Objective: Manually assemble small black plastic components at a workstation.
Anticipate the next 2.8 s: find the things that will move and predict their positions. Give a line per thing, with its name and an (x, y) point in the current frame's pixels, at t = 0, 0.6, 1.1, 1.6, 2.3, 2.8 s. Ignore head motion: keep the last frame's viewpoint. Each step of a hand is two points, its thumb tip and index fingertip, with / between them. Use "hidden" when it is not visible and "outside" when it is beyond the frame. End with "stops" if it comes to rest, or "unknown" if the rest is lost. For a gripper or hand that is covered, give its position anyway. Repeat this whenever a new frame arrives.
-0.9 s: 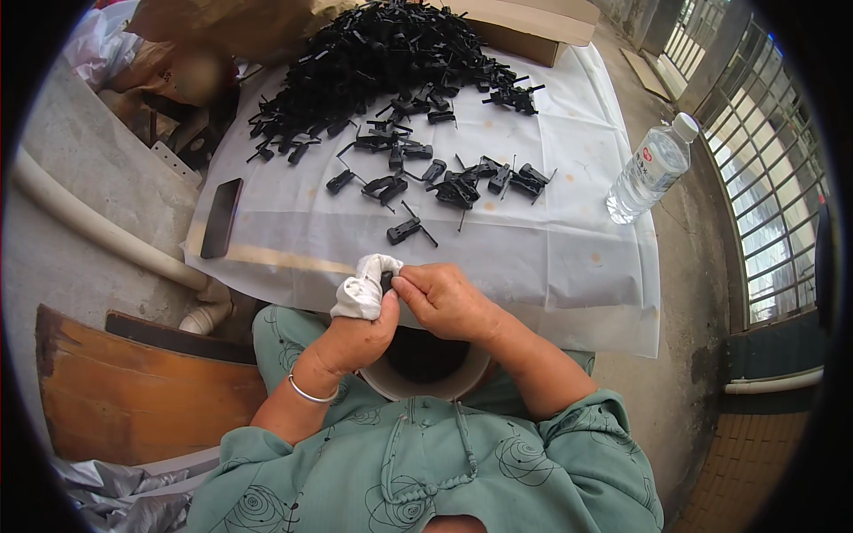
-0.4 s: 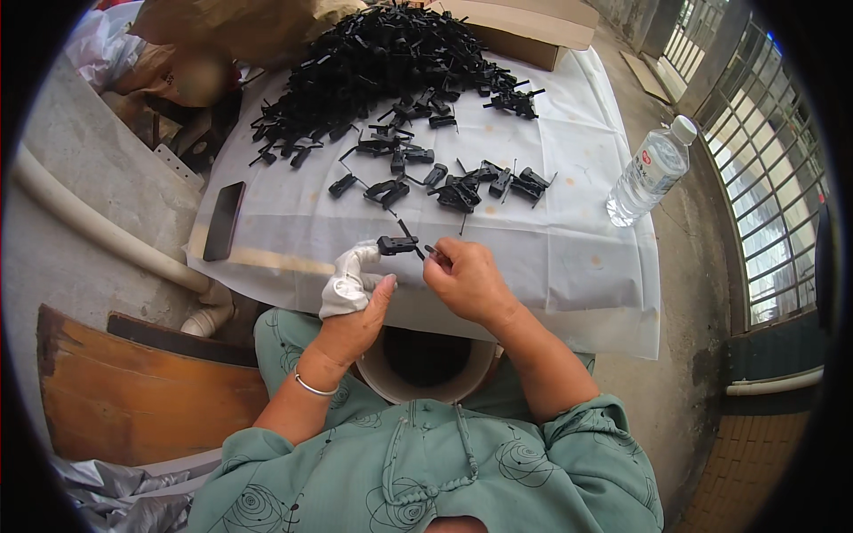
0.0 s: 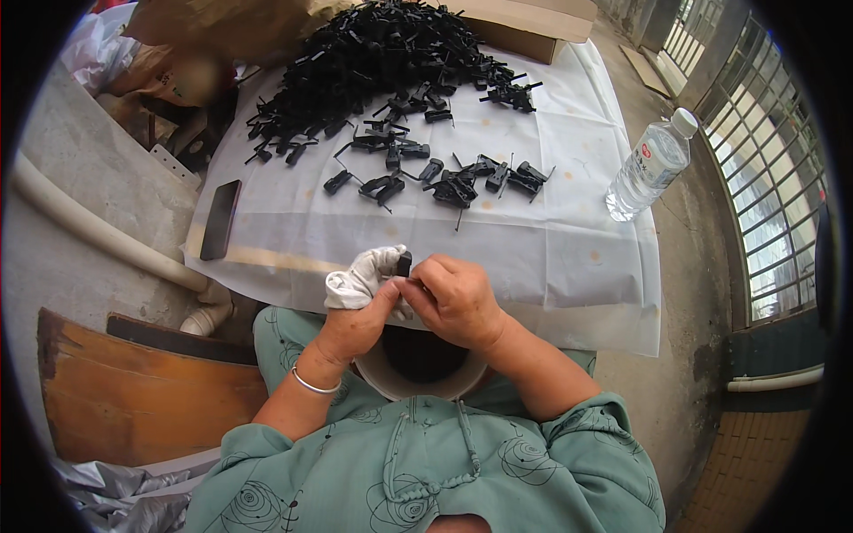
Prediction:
black plastic component: (404, 265) (393, 276) (375, 259) (389, 277) hidden hidden
black plastic component: (376, 184) (376, 184) (376, 184) (376, 184) (393, 205) (405, 220)
black plastic component: (391, 192) (391, 192) (391, 192) (391, 192) (410, 185) (433, 234)
small thin metal tool: (422, 256) (412, 269) (404, 281) hidden hidden hidden
left hand: (399, 281)/(396, 251) (398, 286)/(394, 258) (381, 272)/(384, 243) (394, 288)/(402, 262) (387, 195)/(413, 164) (411, 229)/(409, 200)
right hand: (396, 290)/(421, 286) (399, 274)/(408, 290) (411, 287)/(411, 277) (403, 285)/(412, 291) (446, 244)/(464, 249) (478, 225)/(487, 217)

